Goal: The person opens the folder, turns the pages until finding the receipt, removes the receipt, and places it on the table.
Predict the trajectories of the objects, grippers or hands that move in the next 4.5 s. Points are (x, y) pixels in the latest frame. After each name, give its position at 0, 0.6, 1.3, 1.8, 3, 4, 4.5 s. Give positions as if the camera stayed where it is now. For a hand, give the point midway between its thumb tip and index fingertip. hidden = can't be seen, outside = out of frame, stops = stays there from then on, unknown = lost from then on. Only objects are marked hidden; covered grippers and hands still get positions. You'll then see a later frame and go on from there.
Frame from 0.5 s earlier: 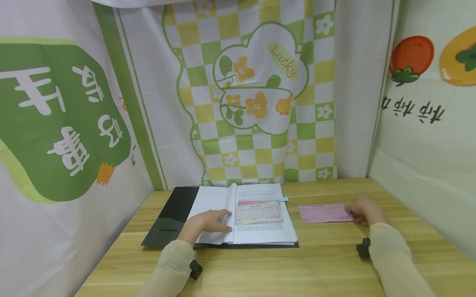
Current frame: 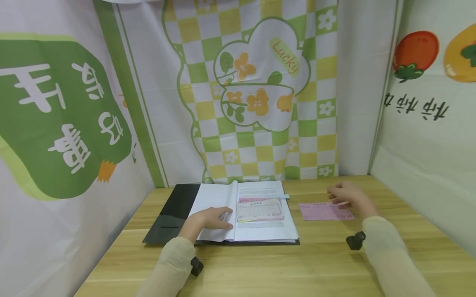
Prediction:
right hand: (332, 190) (299, 193) (291, 195) (287, 197) (286, 200) (285, 201) (278, 207)

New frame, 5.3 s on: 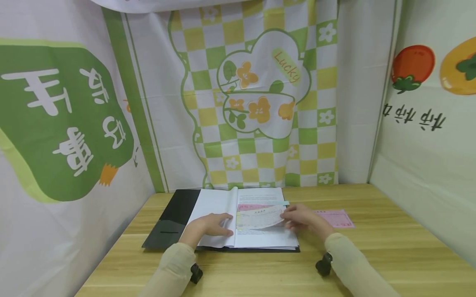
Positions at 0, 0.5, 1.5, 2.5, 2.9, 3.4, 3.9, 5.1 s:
white receipt: (263, 217) (270, 210) (285, 206) (311, 208) (324, 212) (333, 224) (336, 225) (347, 231)
right hand: (284, 216) (294, 207) (308, 203) (334, 204) (346, 208) (353, 219) stops

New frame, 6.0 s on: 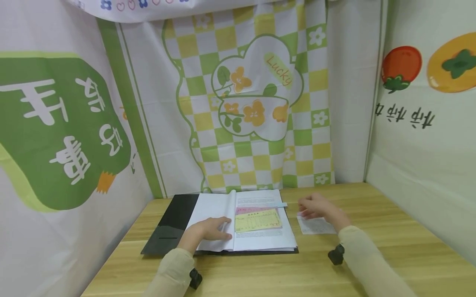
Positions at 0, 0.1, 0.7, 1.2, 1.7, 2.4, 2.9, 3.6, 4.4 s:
yellow receipt: (257, 220) (257, 220) (257, 220) (257, 220) (257, 220) (256, 220) (257, 218) (264, 216) (282, 210)
right hand: (302, 202) (298, 204) (288, 208) (284, 211) (283, 210) (277, 219) (279, 221) (290, 211) (308, 206)

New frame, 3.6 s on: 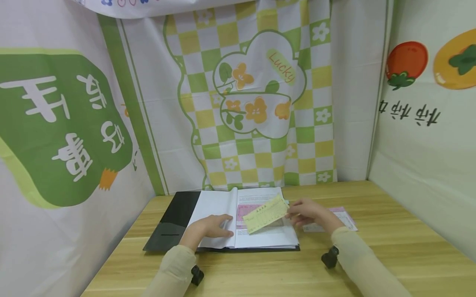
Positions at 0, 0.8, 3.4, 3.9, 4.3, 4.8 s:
yellow receipt: (266, 214) (284, 208) hidden (332, 214) stops
right hand: (291, 209) (310, 204) unknown

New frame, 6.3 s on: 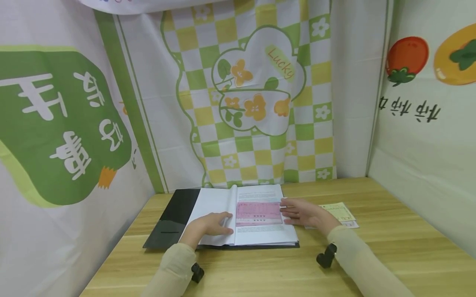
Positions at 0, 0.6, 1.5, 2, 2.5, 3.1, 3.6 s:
pink receipt: (259, 210) (258, 210) (258, 210) (261, 211) (264, 214) (269, 204) (275, 203)
right hand: (284, 202) (284, 204) (281, 205) (281, 212) (288, 217) (295, 202) (299, 200)

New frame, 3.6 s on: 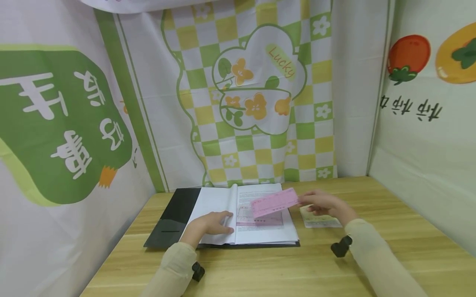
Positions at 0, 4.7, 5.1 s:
pink receipt: (275, 202) (327, 216) (327, 216)

